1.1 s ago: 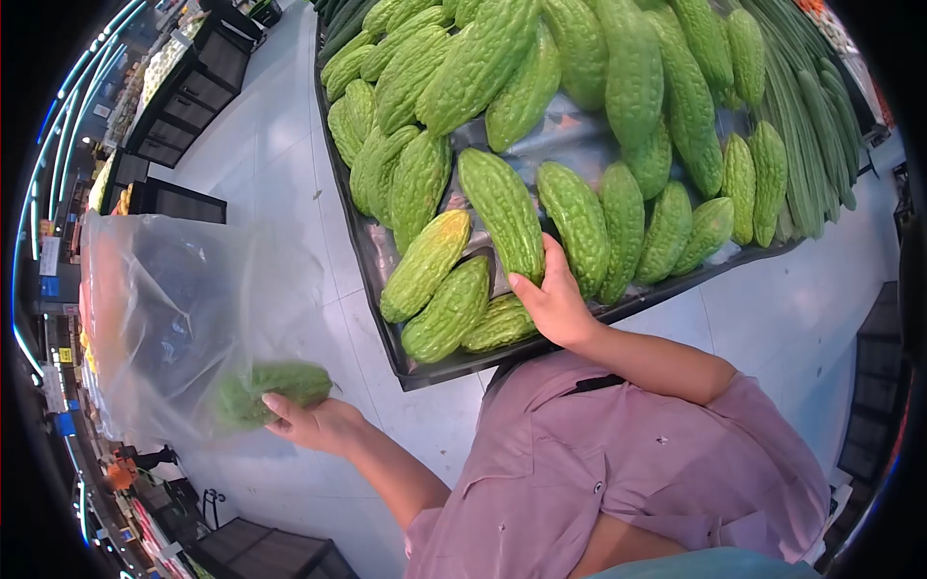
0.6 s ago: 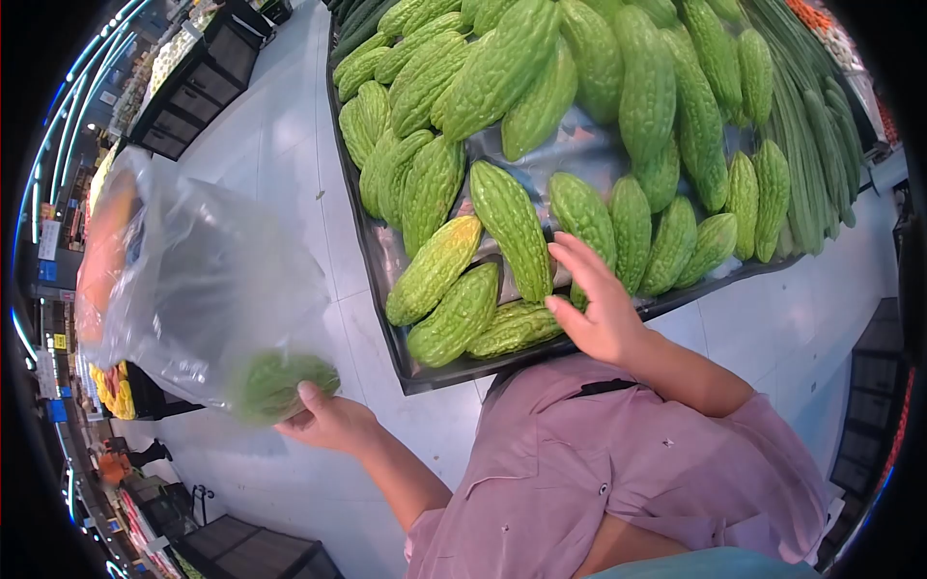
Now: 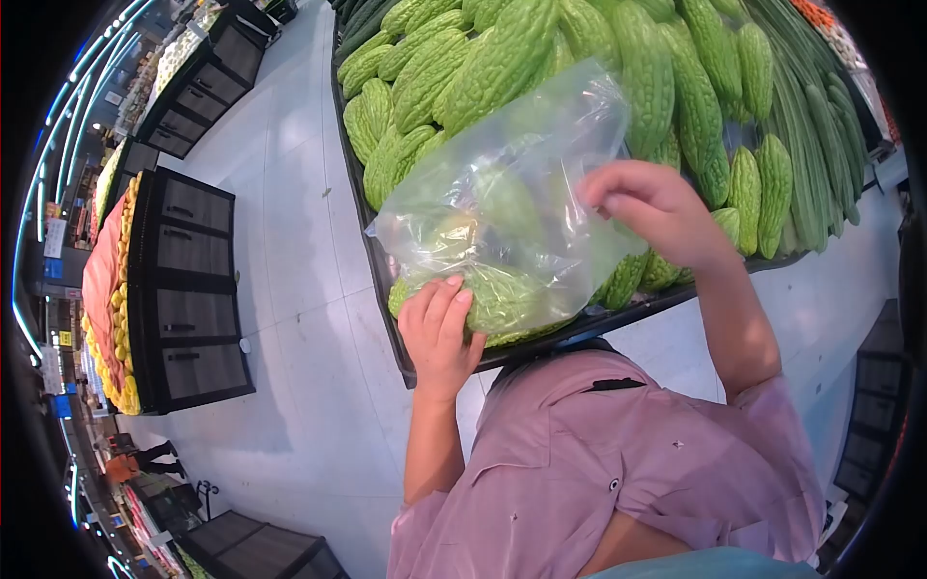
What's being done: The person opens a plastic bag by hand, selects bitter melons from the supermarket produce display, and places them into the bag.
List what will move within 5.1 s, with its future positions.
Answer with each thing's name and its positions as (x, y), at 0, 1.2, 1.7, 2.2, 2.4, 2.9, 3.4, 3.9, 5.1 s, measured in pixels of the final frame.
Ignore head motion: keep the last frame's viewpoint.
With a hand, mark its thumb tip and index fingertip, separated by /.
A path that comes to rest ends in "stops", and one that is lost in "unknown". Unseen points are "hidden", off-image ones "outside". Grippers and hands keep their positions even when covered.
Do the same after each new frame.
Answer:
clear plastic bag: (507, 210) (551, 228) (546, 265) (550, 263) (520, 255) (313, 295) (325, 299) (326, 302) (363, 387)
plump green bitter melon: (475, 301) (475, 313) (459, 303) (461, 303) (483, 291) (625, 166) (591, 110) (595, 122) (595, 122)
left hand: (476, 323)/(467, 290) (393, 334)/(387, 303) (376, 296)/(397, 266) (371, 298)/(382, 266) (334, 306)/(348, 273) (244, 388)/(248, 361) (258, 401)/(256, 366) (256, 401)/(256, 366) (337, 469)/(340, 457)
right hand: (610, 199)/(592, 196) (532, 294)/(506, 261) (504, 351)/(494, 266) (503, 346)/(487, 283) (509, 332)/(506, 259) (657, 186)/(625, 173) (572, 150)/(637, 119) (586, 169)/(629, 122) (503, 404)/(479, 342)

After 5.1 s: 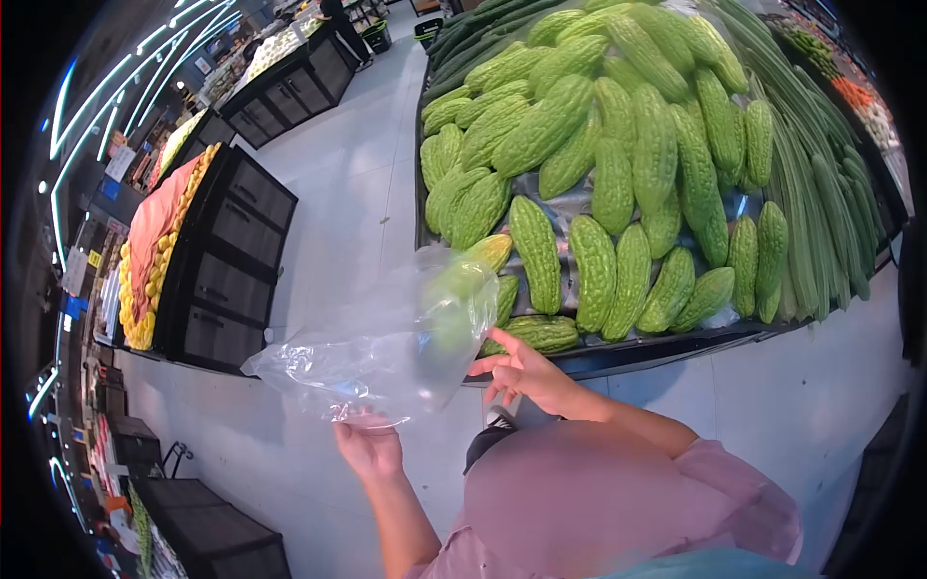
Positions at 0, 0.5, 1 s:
clear plastic bag: (384, 347) (305, 396) (266, 393)
left hand: (336, 410)/(343, 399) (283, 430)/(286, 419) (253, 430)/(250, 426)
right hand: (495, 369)/(489, 332) (342, 397)/(351, 400) (269, 386)/(273, 385)

